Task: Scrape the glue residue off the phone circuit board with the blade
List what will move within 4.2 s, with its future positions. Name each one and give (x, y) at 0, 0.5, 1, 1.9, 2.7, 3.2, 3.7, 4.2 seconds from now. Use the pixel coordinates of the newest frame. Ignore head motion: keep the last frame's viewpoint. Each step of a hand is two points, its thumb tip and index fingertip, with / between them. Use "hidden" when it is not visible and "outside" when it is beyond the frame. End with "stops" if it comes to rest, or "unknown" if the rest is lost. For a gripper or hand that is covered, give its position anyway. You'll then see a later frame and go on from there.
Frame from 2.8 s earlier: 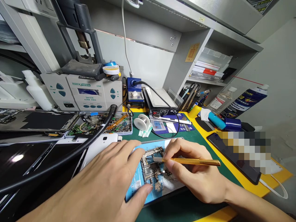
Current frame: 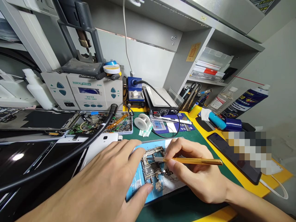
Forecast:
left hand: (141, 177)/(142, 167) (141, 179)/(141, 169) (142, 177)/(145, 166) (145, 180)/(146, 158) (140, 177)/(144, 163) (140, 177)/(143, 167) stops

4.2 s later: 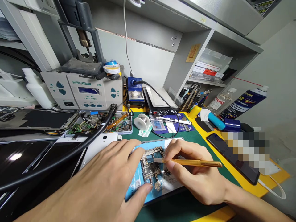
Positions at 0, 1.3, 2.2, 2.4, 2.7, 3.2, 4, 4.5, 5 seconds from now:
gold-handled scraper knife: (186, 162) (181, 149) (180, 155) (180, 155) (180, 155) (181, 154) (182, 153) (181, 154) (180, 155)
left hand: (139, 176)/(141, 166) (137, 177)/(144, 149) (133, 178)/(145, 151) (134, 178)/(144, 151) (141, 181)/(147, 156) (135, 178)/(146, 151) (135, 175)/(147, 150) (134, 177)/(147, 150) (134, 179)/(145, 153)
right hand: (167, 162)/(171, 168) (161, 166)/(171, 159) (161, 168)/(168, 167) (161, 169)/(168, 166) (162, 170)/(170, 166) (163, 169)/(171, 167) (162, 168)/(173, 165) (156, 169)/(171, 165) (155, 170)/(168, 167)

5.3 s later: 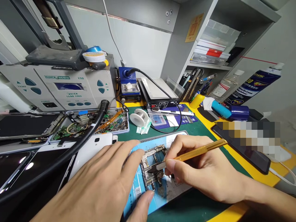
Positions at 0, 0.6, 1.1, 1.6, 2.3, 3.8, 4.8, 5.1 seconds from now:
gold-handled scraper knife: (187, 156) (188, 155) (188, 153) (186, 156) (188, 154) (184, 155) (182, 150) (179, 148)
left hand: (134, 181)/(144, 153) (144, 182)/(146, 154) (138, 182)/(147, 152) (137, 183)/(147, 153) (134, 182)/(147, 152) (139, 183)/(145, 153) (146, 185)/(146, 155) (138, 182)/(144, 153)
right hand: (164, 170)/(174, 172) (167, 170)/(174, 170) (160, 172)/(176, 168) (156, 177)/(172, 173) (159, 171)/(175, 167) (154, 177)/(167, 170) (155, 169)/(168, 167) (152, 166)/(166, 165)

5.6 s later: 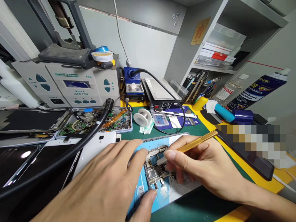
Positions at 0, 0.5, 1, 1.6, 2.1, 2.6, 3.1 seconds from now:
left hand: (149, 183)/(151, 153) (138, 183)/(148, 152) (146, 186)/(150, 155) (137, 180)/(150, 150) (137, 181)/(149, 152) (148, 183)/(150, 154) (143, 180)/(150, 154)
right hand: (156, 165)/(170, 167) (156, 165)/(170, 167) (155, 165)/(172, 167) (156, 162)/(173, 166) (158, 157)/(173, 162) (157, 165)/(173, 166) (156, 166)/(172, 167)

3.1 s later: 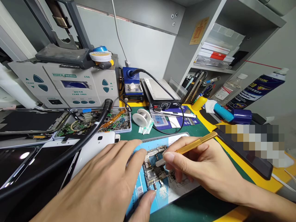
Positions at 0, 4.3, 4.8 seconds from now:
gold-handled scraper knife: (184, 150) (206, 186) (208, 188)
right hand: (155, 166)/(170, 168) (166, 176)/(178, 185) (171, 175)/(183, 191)

